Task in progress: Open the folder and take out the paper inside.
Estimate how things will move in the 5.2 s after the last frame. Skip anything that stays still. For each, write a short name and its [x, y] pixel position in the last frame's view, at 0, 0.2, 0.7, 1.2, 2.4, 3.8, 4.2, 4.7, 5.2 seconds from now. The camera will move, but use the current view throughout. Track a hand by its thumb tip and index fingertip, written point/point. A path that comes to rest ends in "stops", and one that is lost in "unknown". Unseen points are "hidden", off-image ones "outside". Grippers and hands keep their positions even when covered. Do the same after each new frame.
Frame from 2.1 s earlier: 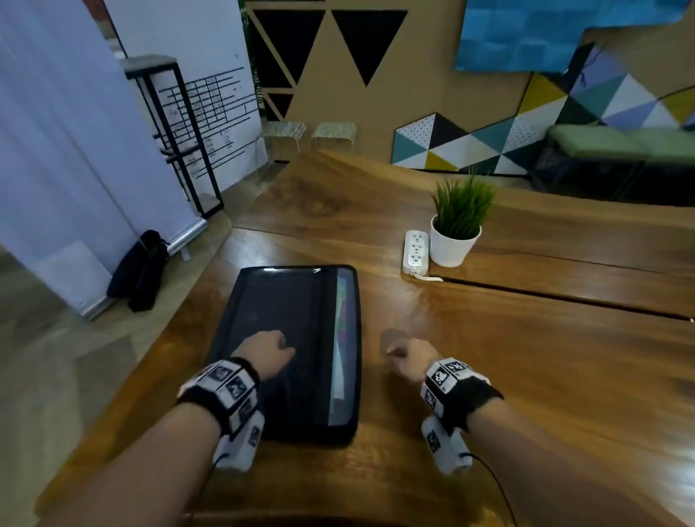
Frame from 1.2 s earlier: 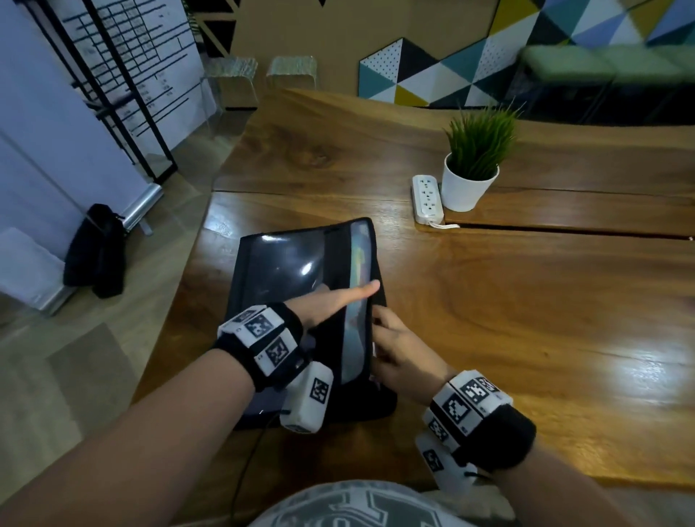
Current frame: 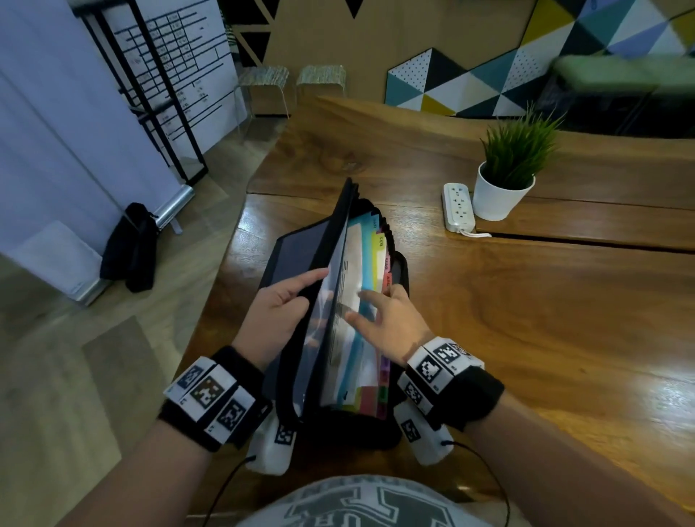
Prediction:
black accordion folder: [329, 321] [330, 325] [335, 317] [347, 315] [327, 303] [334, 303] [332, 277] [303, 275] [300, 276]
paper labeled February: [345, 299] [348, 306] [376, 298] [489, 346] [530, 406] [530, 406] [530, 406] hidden hidden
papers labeled July: hidden hidden hidden [375, 321] [349, 312] [478, 271] [508, 347] [482, 352] [482, 352]
left hand: [303, 307]/[332, 273] [313, 304]/[343, 273] [327, 295]/[352, 264] [308, 291]/[335, 259] [269, 281]/[298, 242] [273, 267]/[305, 234] [244, 226]/[279, 205] [188, 239]/[219, 210] [191, 246]/[216, 213]
right hand: [344, 309]/[357, 289] [346, 307]/[374, 294] [389, 294]/[389, 292] [538, 351]/[540, 354] [349, 302]/[355, 262] [529, 297]/[525, 293] [555, 367]/[563, 362] [424, 251]/[418, 243] [305, 235]/[342, 243]

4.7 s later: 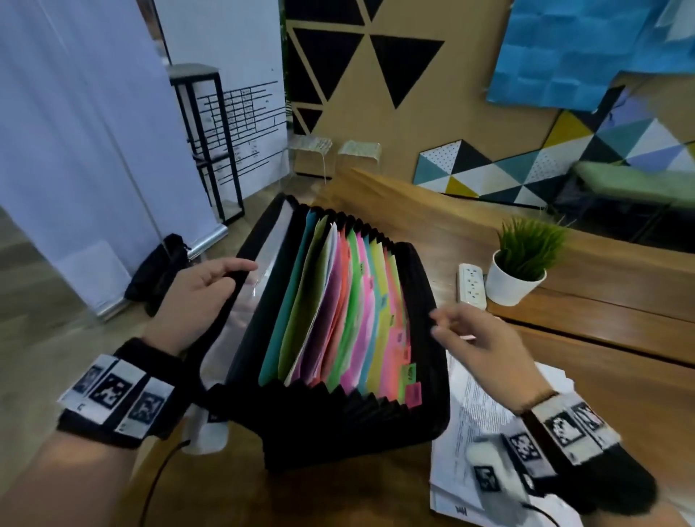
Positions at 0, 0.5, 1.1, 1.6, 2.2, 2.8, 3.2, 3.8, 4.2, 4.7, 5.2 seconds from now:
black accordion folder: [320, 331] [313, 331] [299, 345] [312, 334] [316, 337] [287, 336] [289, 336] [294, 332] [326, 336] [329, 343] [329, 345]
paper labeled December: [315, 304] [337, 302] [349, 283] [542, 377] [513, 442] [475, 456] [475, 456] [475, 456] hidden hidden hidden
paper labeled March: hidden hidden hidden hidden [316, 308] [316, 308] [311, 322] [431, 277] [528, 450] [439, 436] [439, 436]
left hand: [230, 285]/[263, 267] [232, 292]/[258, 268] [227, 292]/[254, 271] [254, 313]/[247, 295] [246, 316]/[253, 295] [243, 313]/[242, 284] [246, 313]/[246, 286] [232, 314]/[242, 283] [255, 313]/[269, 276] [253, 322]/[268, 283] [254, 326]/[268, 286]
right hand: [433, 330]/[428, 322] [329, 297]/[360, 309] [378, 272]/[377, 270] [602, 411]/[609, 424] [533, 384]/[544, 363] [300, 300]/[333, 287] [292, 316]/[335, 327] [506, 310]/[501, 311] [598, 505]/[598, 501] [400, 313]/[394, 308] [346, 347]/[363, 347]

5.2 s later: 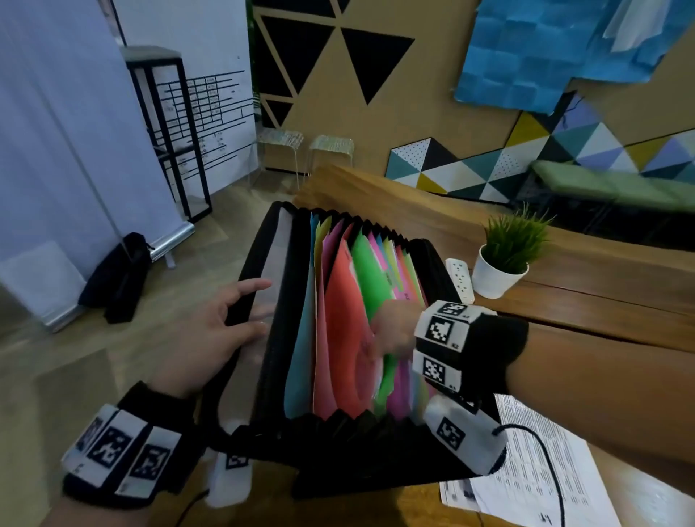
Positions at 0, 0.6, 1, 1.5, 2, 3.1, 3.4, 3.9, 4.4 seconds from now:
black accordion folder: [342, 348] [343, 328] [350, 327] [335, 329] [337, 326] [341, 323] [347, 326] [340, 329] [335, 329]
December paper with blue writing: [367, 359] [524, 321] [515, 428] [543, 446] [543, 446] hidden hidden hidden hidden
papers labeled June: hidden hidden [381, 313] [381, 313] [380, 304] [523, 429] [547, 455] stops
paper labeled May: hidden hidden hidden hidden hidden hidden hidden [383, 333] [456, 280]
left hand: [261, 331]/[274, 288] [264, 311]/[278, 270] [266, 309]/[278, 270] [269, 310]/[280, 271] [269, 312]/[276, 270] [267, 314]/[283, 272] [273, 312]/[282, 273] [262, 316]/[271, 274] [260, 314]/[271, 276]
right hand: [357, 349]/[377, 348] [580, 361]/[575, 355] [572, 447]/[583, 436] [392, 311]/[390, 313] [373, 313]/[408, 317] [567, 421]/[592, 404] [447, 296]/[435, 291] [391, 327]/[417, 322] [538, 286]/[529, 289]

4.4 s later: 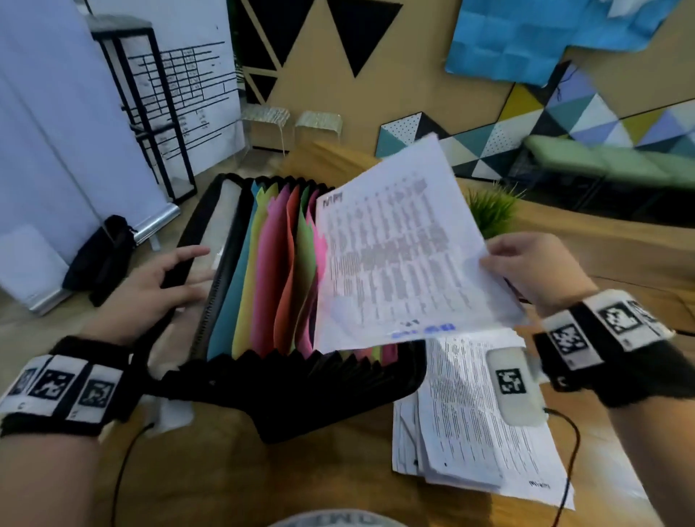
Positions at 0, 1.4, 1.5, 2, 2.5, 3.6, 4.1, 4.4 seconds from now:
black accordion folder: [285, 306] [299, 303] [298, 299] [284, 301] [307, 294] [317, 290] [308, 292] [300, 293]
paper labeled May: [402, 255] [479, 449] [479, 449] [479, 449] [479, 449] hidden hidden hidden
paper labeled September and Admin: hidden [354, 306] [350, 303] [366, 242] [492, 360] [475, 392] stops
printed white papers: hidden hidden hidden hidden hidden [374, 289] [418, 216] [495, 322]
left hand: [204, 293]/[214, 255] [217, 293]/[260, 242] [219, 292]/[268, 246] [236, 273]/[246, 296] [251, 281]/[251, 242] [263, 274]/[276, 245] [263, 282]/[267, 249] [253, 288]/[263, 252]
right hand: [481, 260]/[472, 263] [347, 317]/[370, 309] [338, 316]/[342, 298] [443, 252]/[422, 245] [551, 422]/[549, 421] [377, 304]/[390, 308] [488, 265]/[483, 263] [538, 387]/[537, 383]

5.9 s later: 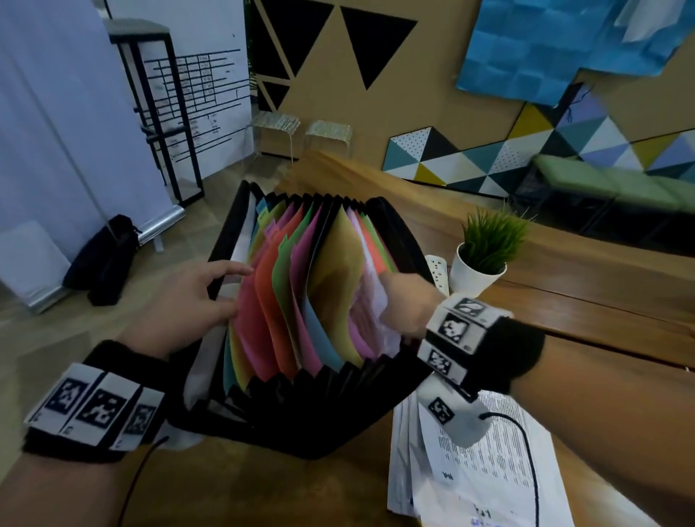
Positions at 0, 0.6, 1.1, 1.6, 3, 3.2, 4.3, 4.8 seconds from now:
black accordion folder: [304, 315] [281, 315] [278, 309] [289, 317] [289, 313] [291, 313] [289, 317] [273, 308]
paper labeled October: [369, 304] [501, 370] [479, 442] outside outside outside outside hidden
paper labeled August: hidden hidden hidden hidden [473, 428] [490, 438] [490, 438] hidden
letter page labeled September: hidden hidden hidden hidden [379, 298] [379, 298] [477, 244] [476, 435]
left hand: [240, 308]/[260, 272] [249, 323]/[267, 285] [251, 323]/[263, 282] [251, 317]/[269, 283] [260, 317]/[280, 285] [249, 315]/[274, 286] [246, 318]/[267, 288] [239, 320]/[269, 290]
right hand: [391, 311]/[389, 307] [573, 439]/[565, 429] [531, 453]/[547, 414] [371, 299]/[380, 310] [523, 422]/[538, 397] [468, 290]/[464, 279] [564, 276]/[557, 236] [541, 497]/[547, 473]

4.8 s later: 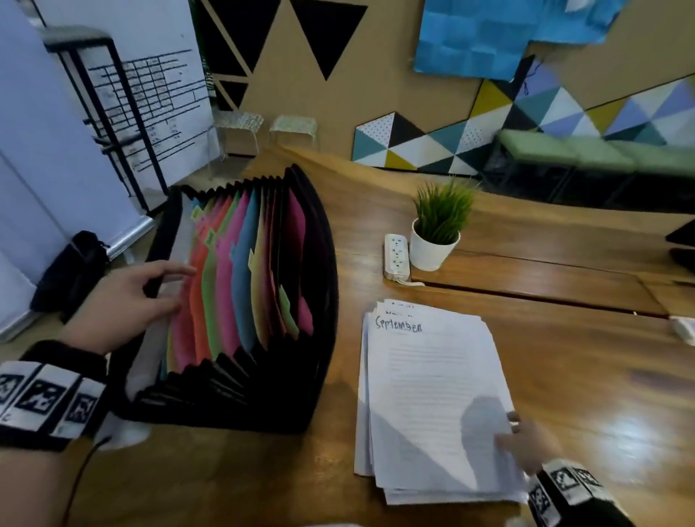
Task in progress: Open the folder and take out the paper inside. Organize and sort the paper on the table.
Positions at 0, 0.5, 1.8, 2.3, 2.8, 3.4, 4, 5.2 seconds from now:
black accordion folder: [230, 299] [224, 322] [231, 365] stops
letter page labeled September: [440, 397] [438, 402] [415, 414] [412, 420] [409, 444] [418, 439] [418, 428] [427, 446]
left hand: [182, 309]/[205, 276] [171, 278]/[204, 245] [373, 398]/[364, 395] [368, 407]/[373, 393] [365, 433]/[356, 414] [366, 365]/[353, 351] [366, 351]/[354, 336] [375, 331]/[375, 327]
right hand: [498, 443]/[505, 421] [446, 416]/[470, 389] [464, 430]/[480, 403] [463, 423]/[477, 405] [466, 465]/[462, 446] [426, 364]/[427, 346] [425, 357]/[419, 326] [417, 364]/[414, 361]

